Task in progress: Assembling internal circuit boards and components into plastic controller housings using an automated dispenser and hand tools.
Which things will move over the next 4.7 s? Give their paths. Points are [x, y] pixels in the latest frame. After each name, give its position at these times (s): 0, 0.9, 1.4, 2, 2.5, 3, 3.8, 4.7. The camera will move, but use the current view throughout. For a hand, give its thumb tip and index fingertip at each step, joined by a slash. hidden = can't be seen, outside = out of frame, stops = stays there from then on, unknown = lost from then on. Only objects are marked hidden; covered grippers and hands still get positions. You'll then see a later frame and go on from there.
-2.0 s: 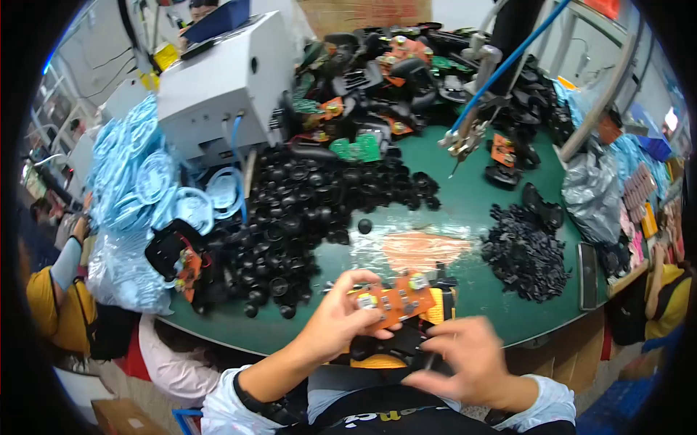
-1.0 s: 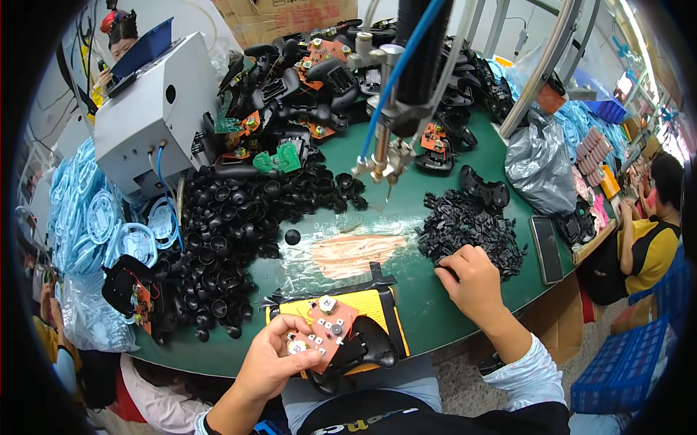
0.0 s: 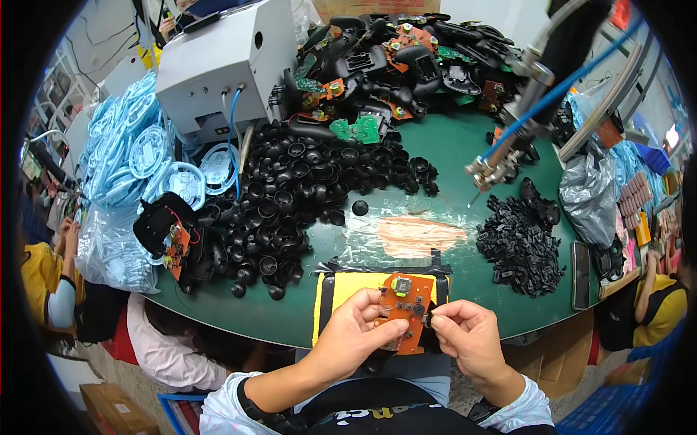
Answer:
orange circuit board: [403, 313] [406, 309] [410, 314] [410, 289] [431, 313] [410, 329] [403, 324] [404, 328]
black controller back housing: [431, 337] [431, 337] [431, 337] [414, 332] [412, 338] [398, 336] [400, 329] [403, 331]
left hand: [403, 323]/[396, 300] [401, 320]/[405, 304] [405, 320]/[410, 303] [392, 371]/[389, 322] [392, 361]/[379, 351] [367, 349]/[362, 339] [380, 368]/[383, 345] [381, 358]/[396, 341]
right hand: [434, 319]/[430, 314] [428, 336]/[446, 281] [417, 334]/[415, 274] [434, 267]/[423, 244] [454, 298]/[449, 281] [430, 324]/[431, 302] [427, 330]/[421, 308] [440, 331]/[438, 322]

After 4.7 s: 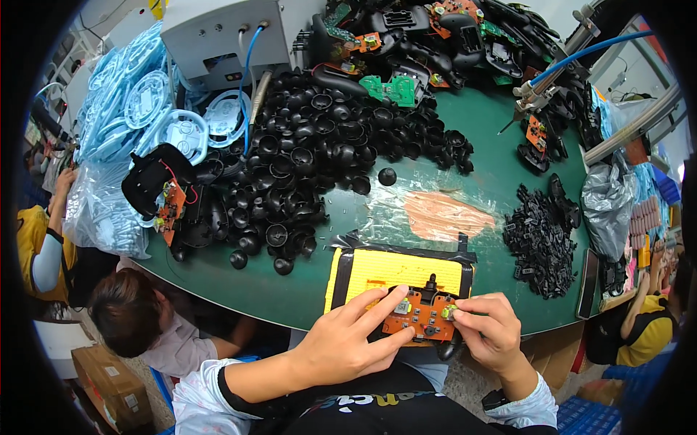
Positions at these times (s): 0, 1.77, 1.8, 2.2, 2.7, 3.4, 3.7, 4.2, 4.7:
black controller front shell: [563, 202] [563, 202] [563, 202] [563, 202] [563, 202] [563, 202] [563, 202] [561, 204] [469, 315]
black thumbstick cap: [387, 176] hidden hidden [465, 287] [450, 317] [448, 313] [445, 311] [453, 315] hidden
left hand: [391, 347]/[413, 331] [403, 315]/[407, 300] [402, 314]/[406, 299] [403, 316]/[408, 299] [404, 321]/[413, 299] [401, 322]/[408, 301] [400, 320]/[407, 302] [366, 315]/[373, 290] [457, 353]/[466, 277]
right hand: [456, 323]/[457, 314] [474, 266]/[476, 257] [477, 271]/[478, 263] [466, 301]/[470, 292] [453, 324]/[459, 317] [444, 327]/[457, 319] [435, 327]/[445, 316] [567, 224]/[567, 207] [496, 322]/[500, 257]

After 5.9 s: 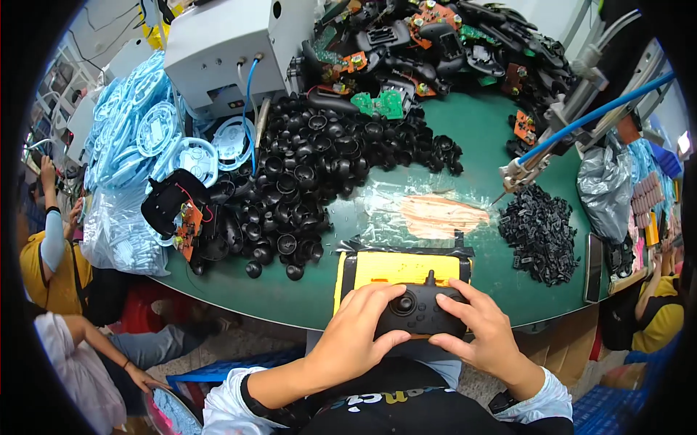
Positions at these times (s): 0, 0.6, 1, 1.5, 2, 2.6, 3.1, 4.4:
black controller back housing: [423, 325] [419, 327] [420, 330] [418, 328] [424, 319] [426, 275] [416, 306] [414, 286]
black controller front shell: [423, 310] [419, 319] [419, 323] [415, 323] [425, 311] [439, 297] [417, 322] [414, 308]
left hand: [408, 338]/[401, 288] [409, 337]/[409, 306] [409, 341]/[412, 313] [410, 333]/[410, 308] [413, 327]/[411, 300] [398, 305]/[397, 269] [405, 335]/[393, 303] [385, 331]/[396, 317]
right hand: [435, 342]/[443, 300] [421, 331]/[430, 306] [419, 336]/[428, 311] [420, 331]/[427, 309] [431, 330]/[437, 293] [458, 331]/[458, 260] [428, 329]/[434, 294] [438, 327]/[435, 313]

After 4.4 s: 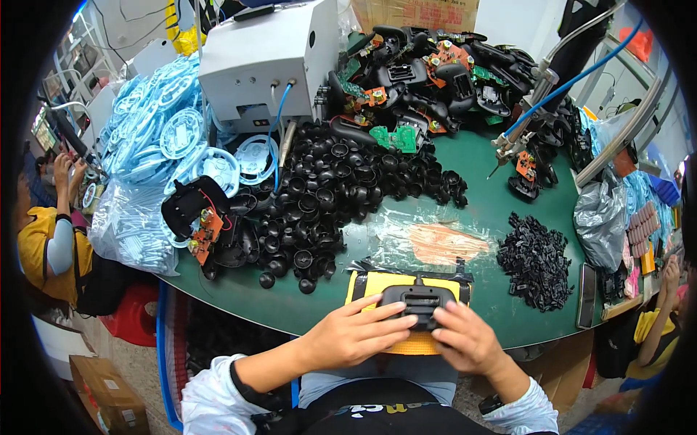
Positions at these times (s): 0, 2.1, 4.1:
hanging auto-feed screwdriver: [544, 89] [514, 291] [425, 365]
left hand: [387, 346]/[400, 332] [421, 331]/[446, 311] [419, 309]/[413, 282]
right hand: [437, 345]/[435, 330] [634, 274]/[635, 107] outside/[516, 424]

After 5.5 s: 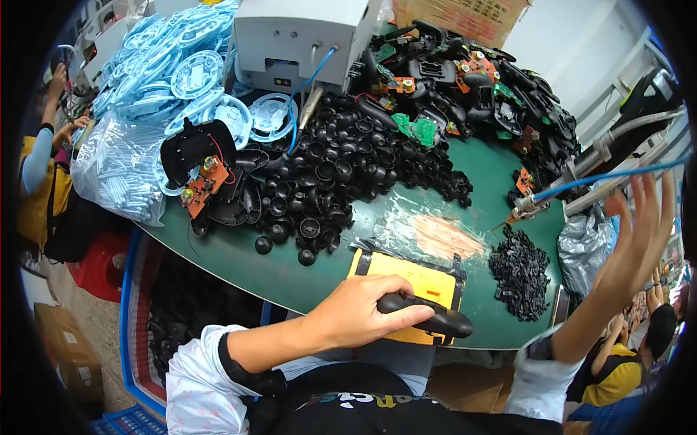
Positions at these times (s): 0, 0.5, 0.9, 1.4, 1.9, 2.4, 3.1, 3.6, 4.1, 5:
orange circuit board: [525, 182] [525, 182] [525, 182] [525, 182] [556, 200] [456, 320] [427, 303] [422, 293] [424, 298] [409, 325]
black controller back housing: [516, 199] [516, 199] [516, 199] [518, 201] [555, 212] [486, 321] [434, 316] [441, 308] [459, 304] [459, 304]
left hand: [420, 313]/[413, 295] [414, 324]/[413, 295] [411, 323]/[408, 298] [205, 394]/[218, 339] [271, 337]/[284, 301] [401, 319]/[440, 295] [394, 323]/[421, 304] [397, 309]/[409, 300] [390, 305]/[412, 277] [391, 330]/[400, 308]
right hand: [639, 214]/[642, 178] [424, 322]/[450, 300] [419, 328]/[445, 305] [516, 211]/[522, 203] [569, 237]/[573, 229] [499, 352]/[503, 352] [437, 340]/[443, 326] [429, 320]/[426, 311] [437, 302]/[443, 279] [433, 324]/[437, 305]

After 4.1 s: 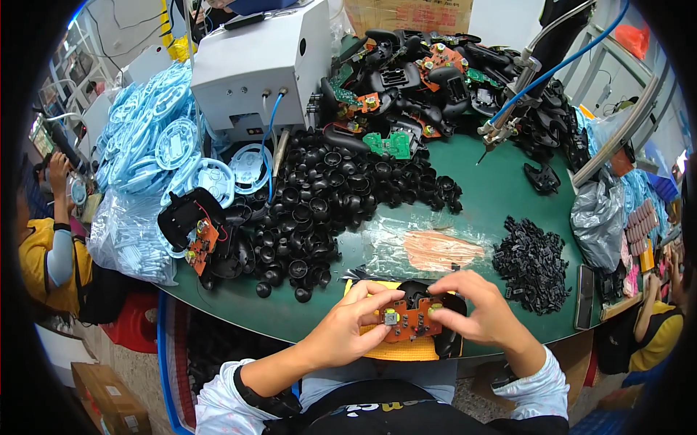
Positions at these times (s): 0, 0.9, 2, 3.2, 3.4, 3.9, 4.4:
orange circuit board: [411, 320] [400, 351] [402, 325] [404, 323] [404, 324] [401, 325] [405, 320]
left hand: [385, 327]/[403, 297] [389, 351]/[400, 328] [380, 331]/[382, 305] [409, 339]/[406, 308] [413, 337]/[410, 308] [420, 338]/[418, 308] [417, 335]/[413, 301]
right hand: [433, 318]/[434, 295] [433, 339]/[430, 322] [506, 294]/[509, 290] [450, 333]/[451, 326] [440, 335]/[442, 327] [444, 335]/[450, 328] [437, 337]/[444, 331]

